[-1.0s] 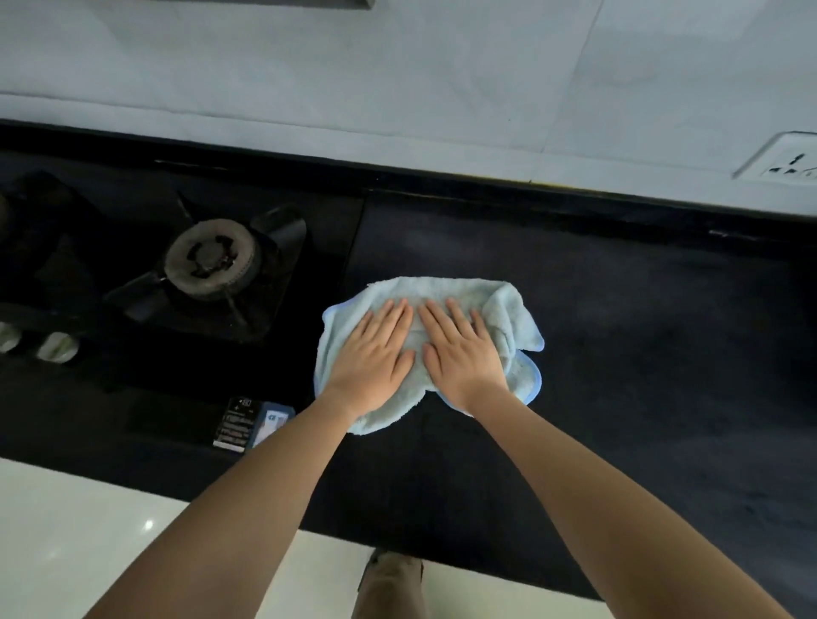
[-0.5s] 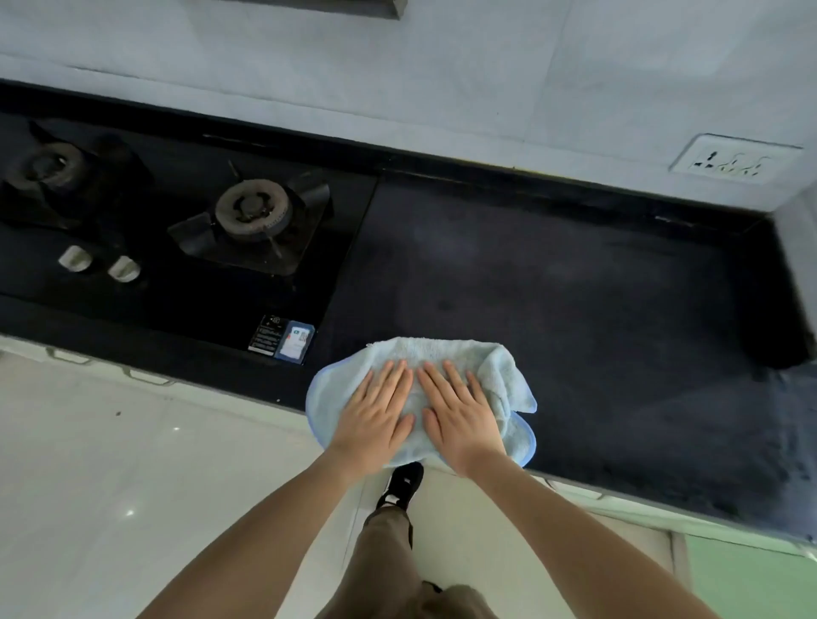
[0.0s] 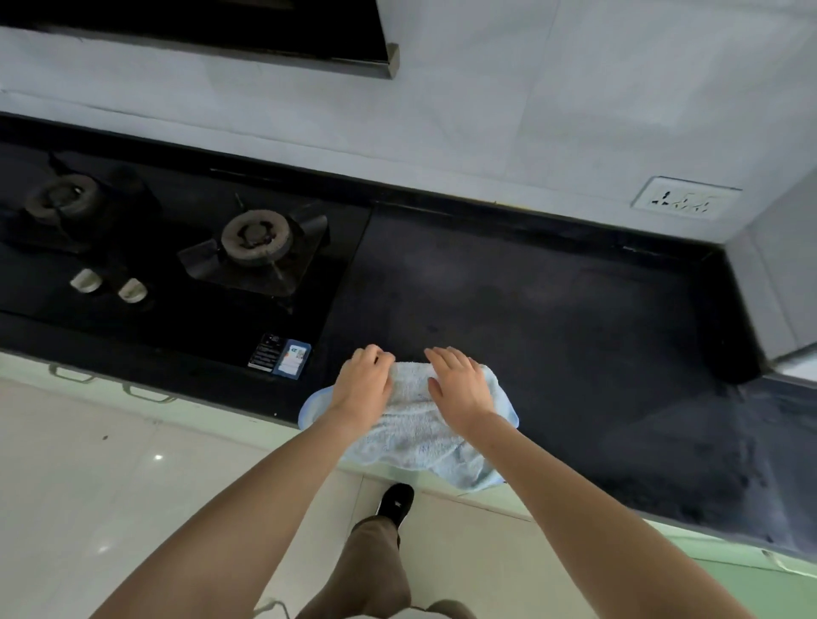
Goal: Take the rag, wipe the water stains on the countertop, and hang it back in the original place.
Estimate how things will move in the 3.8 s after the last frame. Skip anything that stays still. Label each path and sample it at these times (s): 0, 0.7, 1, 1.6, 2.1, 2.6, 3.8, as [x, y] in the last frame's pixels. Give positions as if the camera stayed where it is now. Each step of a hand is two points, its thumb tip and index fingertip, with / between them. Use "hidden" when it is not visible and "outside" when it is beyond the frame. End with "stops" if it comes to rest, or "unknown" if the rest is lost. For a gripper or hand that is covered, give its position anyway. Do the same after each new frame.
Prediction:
light blue rag: [412, 424] [427, 423] [450, 401] [545, 205] [620, 97] outside outside
left hand: [389, 373]/[392, 355] [423, 365]/[412, 375] [454, 322]/[445, 334] [565, 130]/[543, 149] outside outside outside
right hand: [433, 374]/[428, 344] [452, 364]/[456, 369] [483, 323]/[486, 332] [609, 131]/[607, 150] outside outside outside

